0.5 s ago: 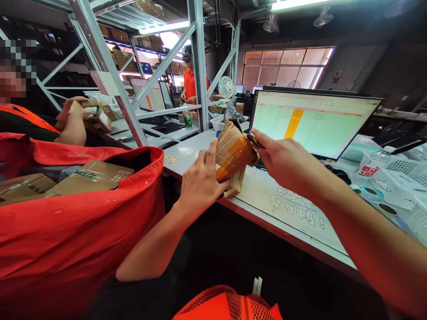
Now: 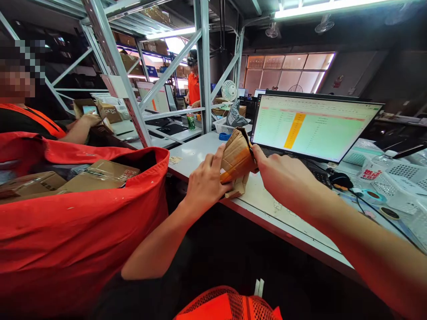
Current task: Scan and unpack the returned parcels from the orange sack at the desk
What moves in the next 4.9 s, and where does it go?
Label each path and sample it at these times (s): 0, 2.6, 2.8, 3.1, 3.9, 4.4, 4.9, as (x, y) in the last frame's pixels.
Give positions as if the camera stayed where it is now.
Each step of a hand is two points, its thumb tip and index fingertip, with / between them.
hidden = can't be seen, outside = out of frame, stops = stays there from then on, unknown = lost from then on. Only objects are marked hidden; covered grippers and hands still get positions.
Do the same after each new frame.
taped brown cardboard parcel: (236, 161) hidden hidden (239, 172) (231, 173) (229, 173) (225, 181)
black and yellow utility knife: (250, 146) (288, 204) (268, 179) (211, 184) (249, 181) (254, 165) (300, 169)
right hand: (267, 168)/(255, 146) (283, 203)/(291, 217) (272, 183)/(269, 178) (227, 183)/(225, 183) (249, 182)/(253, 181) (256, 166)/(261, 166) (294, 169)/(299, 173)

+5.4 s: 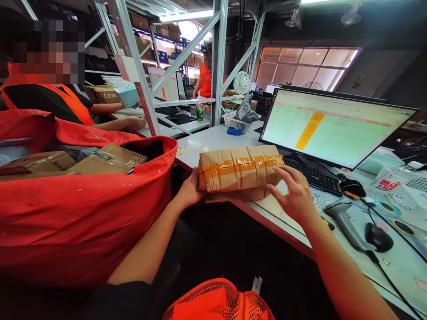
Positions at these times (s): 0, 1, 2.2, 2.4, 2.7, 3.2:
taped brown cardboard parcel: (240, 172) (238, 169) (243, 189) (246, 186) (247, 188) (255, 196)
black and yellow utility knife: (315, 180) (314, 211) stops
bubble-wrapped dark notebook: hidden (239, 172) (247, 174) (255, 181) (259, 182) (286, 125)
left hand: (209, 189)/(205, 174) (226, 143)/(223, 148) (238, 180)/(241, 171) (245, 185)/(250, 175) (248, 188)/(248, 181) (245, 148)/(238, 139)
right hand: (269, 185)/(273, 169) (239, 197)/(232, 185) (243, 224)/(241, 215) (266, 193)/(264, 174) (266, 190)/(270, 172) (311, 184)/(312, 166)

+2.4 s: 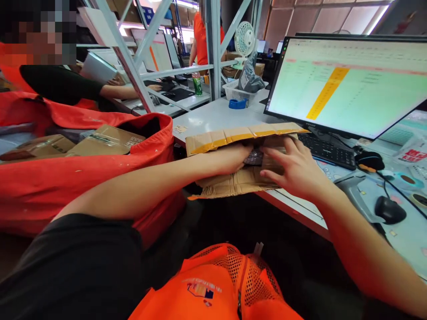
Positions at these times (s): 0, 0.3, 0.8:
taped brown cardboard parcel: (244, 163) (244, 164) (253, 173)
bubble-wrapped dark notebook: (254, 157) (258, 158) (291, 80)
left hand: (243, 162)/(249, 151) (245, 165)/(246, 157) (237, 117)/(230, 107)
right hand: (265, 169)/(263, 149) (265, 167)/(270, 146) (317, 158)/(322, 137)

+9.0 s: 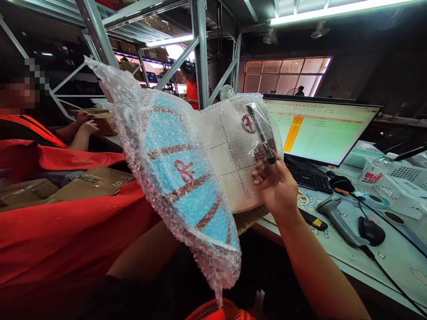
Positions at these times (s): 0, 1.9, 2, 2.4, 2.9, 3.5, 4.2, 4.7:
bubble-wrapped dark notebook: (204, 169) (246, 160) (239, 157) (256, 165) (268, 172) (269, 169) (263, 162) (261, 165)

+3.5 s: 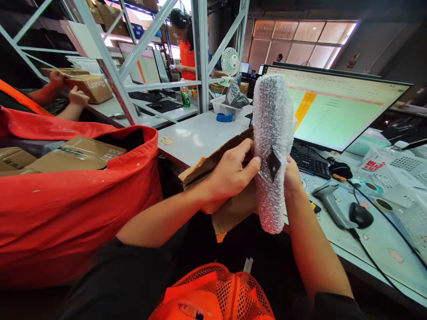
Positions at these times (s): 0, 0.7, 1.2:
bubble-wrapped dark notebook: (273, 151) (267, 143) (265, 145)
left hand: (265, 158)/(261, 161) (237, 147)/(230, 137) (236, 136)/(231, 128)
right hand: (272, 153)/(272, 151) (296, 152)/(297, 150) (296, 155)/(292, 156)

